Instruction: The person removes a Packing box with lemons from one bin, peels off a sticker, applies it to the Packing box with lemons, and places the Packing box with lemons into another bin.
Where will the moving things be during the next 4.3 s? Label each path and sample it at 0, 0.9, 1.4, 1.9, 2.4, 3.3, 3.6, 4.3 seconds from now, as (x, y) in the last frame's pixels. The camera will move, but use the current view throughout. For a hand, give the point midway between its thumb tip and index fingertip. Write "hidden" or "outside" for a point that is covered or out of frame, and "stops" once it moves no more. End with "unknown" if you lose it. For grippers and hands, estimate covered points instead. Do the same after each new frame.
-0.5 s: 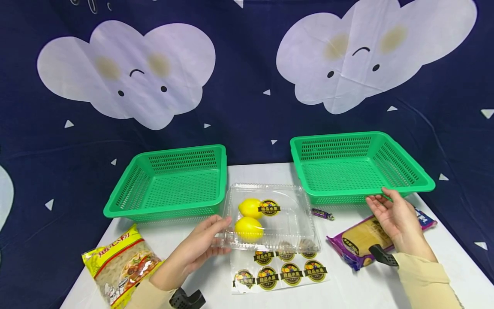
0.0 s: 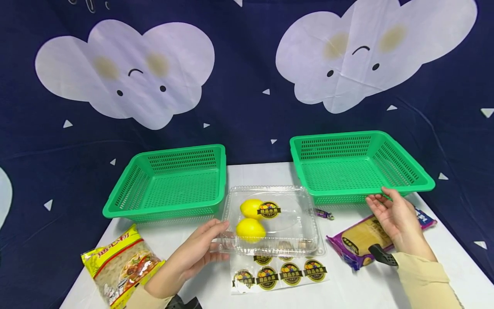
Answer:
clear plastic box with lemons: (269, 220) (304, 170) (331, 152) (354, 147) (355, 155) (359, 163) stops
left hand: (228, 227) (264, 179) (294, 159) (318, 150) (323, 154) (331, 163) (331, 166) (329, 170)

